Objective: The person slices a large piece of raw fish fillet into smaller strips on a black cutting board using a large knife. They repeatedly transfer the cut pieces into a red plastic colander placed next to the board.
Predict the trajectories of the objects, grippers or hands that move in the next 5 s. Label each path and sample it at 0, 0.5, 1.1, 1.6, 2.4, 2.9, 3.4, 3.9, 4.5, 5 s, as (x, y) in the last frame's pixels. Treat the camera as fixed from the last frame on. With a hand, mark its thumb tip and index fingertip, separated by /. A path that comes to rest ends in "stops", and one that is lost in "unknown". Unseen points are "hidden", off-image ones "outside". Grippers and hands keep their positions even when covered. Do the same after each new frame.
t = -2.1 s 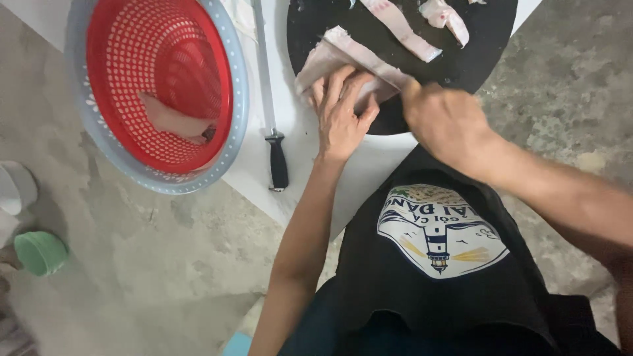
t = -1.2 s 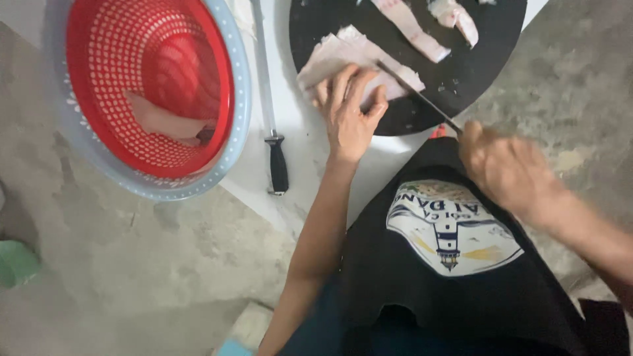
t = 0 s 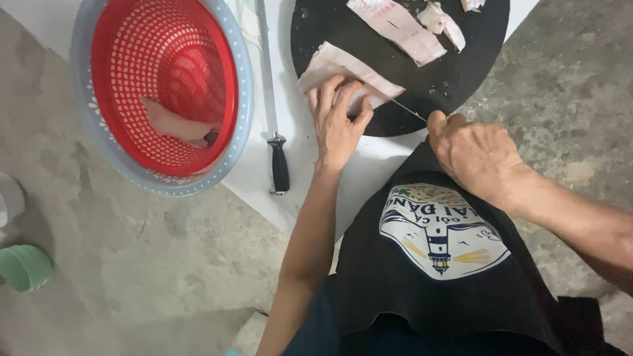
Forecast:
large kitchen knife: (388, 98) (361, 82) (398, 103) (372, 82) (319, 62) (332, 70) (375, 55) (373, 98) (307, 63) (333, 67)
smaller pale fish fillet: (348, 76) (344, 80) (339, 80) (337, 84) (329, 77) (332, 79) (332, 89) (332, 89) (326, 83) (327, 82)
bunch of sliced fish strips: (398, 30) (398, 30) (398, 30) (398, 30) (398, 30) (398, 30) (385, 35) (383, 43) stops
left hand: (366, 101)/(361, 84) (364, 105)/(354, 82) (360, 97)/(349, 83) (355, 105)/(342, 87) (351, 107)/(344, 84) (351, 106)/(342, 83) (352, 98)/(345, 85) (340, 99)/(330, 84) (344, 107)/(334, 84) (348, 107)/(337, 85)
right hand: (440, 135)/(450, 132) (409, 120)/(408, 112) (464, 151)/(458, 135) (437, 125)/(438, 111) (376, 105)/(377, 94) (387, 110)/(390, 104) (431, 97)/(438, 101) (420, 138)/(435, 141) (366, 99)/(368, 89) (378, 102)/(380, 92)

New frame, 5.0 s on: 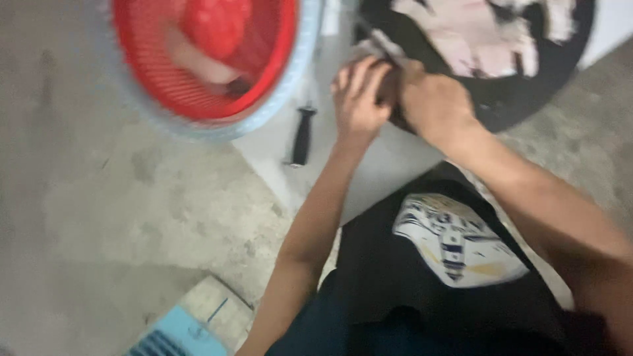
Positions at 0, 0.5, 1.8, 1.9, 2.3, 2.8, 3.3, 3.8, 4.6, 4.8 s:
large kitchen knife: (381, 44) (413, 50) (396, 71) (380, 49) (422, 99) (415, 64) (403, 83) (392, 72) (442, 81) (549, 89)
smaller pale fish fillet: (376, 57) (373, 64) (375, 63) (372, 53) (385, 67) (377, 61) (378, 61) (377, 64) (375, 82) (371, 93)
left hand: (388, 89)/(386, 63) (391, 83)/(386, 65) (378, 80)/(374, 62) (377, 79)/(373, 62) (381, 80)/(377, 63) (368, 76)/(364, 65) (372, 70)/(368, 58) (371, 73)/(369, 58) (361, 90)/(367, 74) (359, 89)/(364, 85)
right hand: (417, 92)/(421, 83) (454, 111)/(459, 91) (429, 117)/(435, 106) (421, 99)/(426, 91) (456, 147)/(468, 150) (454, 118)/(467, 116) (440, 129)/(451, 134) (432, 115)/(434, 111) (479, 159)/(489, 158) (534, 162)/(545, 174)

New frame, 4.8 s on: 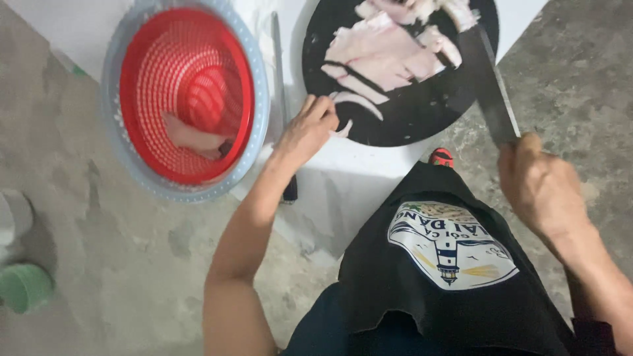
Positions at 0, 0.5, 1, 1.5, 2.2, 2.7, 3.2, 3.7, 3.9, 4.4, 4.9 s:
large kitchen knife: (490, 87) (537, 102) (514, 114) (517, 121) (511, 122) (497, 126) (483, 125) (455, 117) (436, 122) (439, 122) (442, 128)
bunch of sliced fish strips: (378, 55) (400, 63) (391, 69) (386, 76) (363, 30) (379, 3) hidden hidden hidden hidden hidden
large skin-on fish fillet: (196, 138) (196, 138) (196, 138) (196, 138) (196, 138) (196, 138) (196, 138) (196, 138) (196, 146) (190, 132) (136, 96)
left hand: (328, 127)/(329, 124) (386, 95)/(411, 33) (356, 88)/(393, 48) (370, 93)/(377, 71) (363, 44)/(372, 27) outside unknown
right hand: (501, 154)/(518, 162) (543, 164)/(556, 179) (521, 172)/(537, 182) (521, 178)/(532, 186) (518, 175)/(530, 184) (508, 180)/(521, 186) (501, 183)/(513, 186) (484, 172)/(500, 180) (464, 173)/(478, 181) (467, 175)/(483, 183) (466, 179)/(479, 185)

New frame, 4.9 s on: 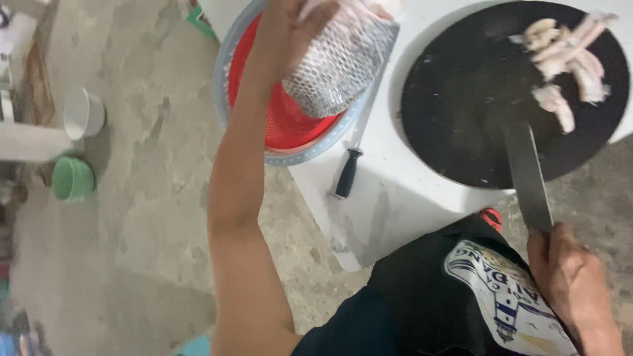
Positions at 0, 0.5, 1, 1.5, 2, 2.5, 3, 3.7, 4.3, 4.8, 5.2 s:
large kitchen knife: (528, 178) (563, 183) (562, 178) (562, 179) (550, 174) (552, 168) (544, 144) (501, 113) (492, 105) (493, 116) (494, 129)
large skin-on fish fillet: (341, 59) (533, 115) (505, 115) (484, 124) (474, 117) (465, 119) (489, 114) (497, 119) (488, 107) (477, 108) (480, 117)
left hand: (346, 15)/outside (478, 126)/(486, 97) (493, 131)/(510, 92) (481, 136)/(494, 95) (487, 149)/(495, 123) (443, 151)/(442, 133) (457, 121)/(464, 95) (473, 110)/(474, 87) (465, 112)/(467, 83) (464, 108)/(462, 84) (465, 103)/(461, 79)
right hand: (537, 237)/(549, 248) (561, 245)/(574, 258) (562, 239)/(577, 252) (561, 239)/(578, 253) (552, 234)/(570, 245) (556, 231)/(573, 245) (547, 213)/(563, 219) (531, 175)/(543, 173) (523, 156)/(532, 166) (523, 172)/(530, 170) (531, 192)/(537, 190)

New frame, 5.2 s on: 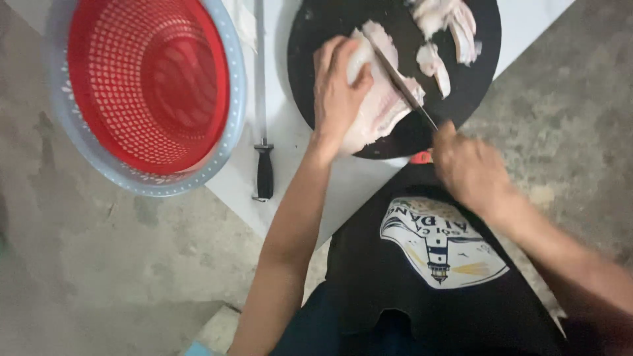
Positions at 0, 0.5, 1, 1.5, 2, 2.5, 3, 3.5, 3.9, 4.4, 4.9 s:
large kitchen knife: (401, 82) (382, 36) (360, 19) (360, 5) (403, 60) (390, 70) (377, 36) (365, 35) (415, 115) (388, 78) (400, 87)
large skin-on fish fillet: (376, 89) (368, 85) (366, 90) (366, 92) (370, 91) (373, 87) (369, 86) (369, 95) (372, 95) (372, 109) (376, 101)
left hand: (366, 61)/(354, 35) (365, 63)/(352, 45) (366, 63)/(355, 43) (368, 66)/(359, 45) (367, 65)/(354, 41) (365, 66)/(359, 40) (371, 66)/(366, 41) (370, 70)/(362, 46) (367, 65)/(357, 42) (374, 74)/(363, 54) (371, 81)/(364, 60)
right hand: (445, 139)/(450, 136) (410, 78)/(422, 78) (402, 86)/(406, 67) (397, 62)/(402, 48) (440, 115)/(448, 111) (433, 126)/(436, 121) (406, 104)/(414, 87) (404, 98)/(407, 84) (448, 170)/(457, 172) (419, 117)/(425, 110) (440, 142)/(444, 139)

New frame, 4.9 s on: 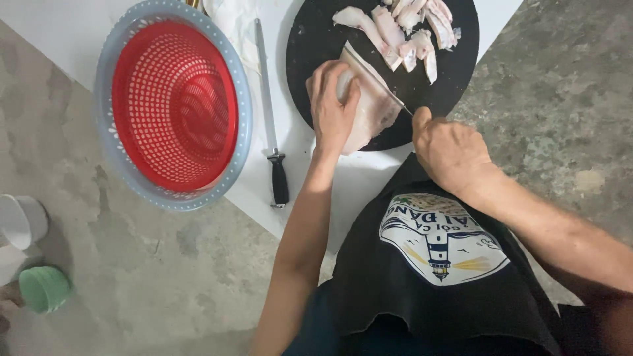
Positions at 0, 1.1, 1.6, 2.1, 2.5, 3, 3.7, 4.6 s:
large kitchen knife: (382, 84) (337, 44) (367, 75) (390, 53) (368, 84) (341, 52) (366, 86) (365, 93)
large skin-on fish fillet: (362, 101) (354, 99) (354, 98) (358, 99) (356, 95) (350, 94) (356, 102) (346, 101)
left hand: (355, 83)/(344, 64) (348, 77)/(337, 61) (347, 75)/(336, 62) (353, 77)/(338, 67) (348, 84)/(338, 68) (350, 83)/(341, 64) (345, 84)/(332, 66) (344, 90)/(334, 74)
right hand: (429, 132)/(432, 127) (383, 101)/(387, 91) (411, 126)/(414, 120) (429, 108)/(433, 105) (419, 133)/(422, 127) (387, 104)/(390, 90) (411, 134)/(411, 117) (417, 134)/(420, 131)

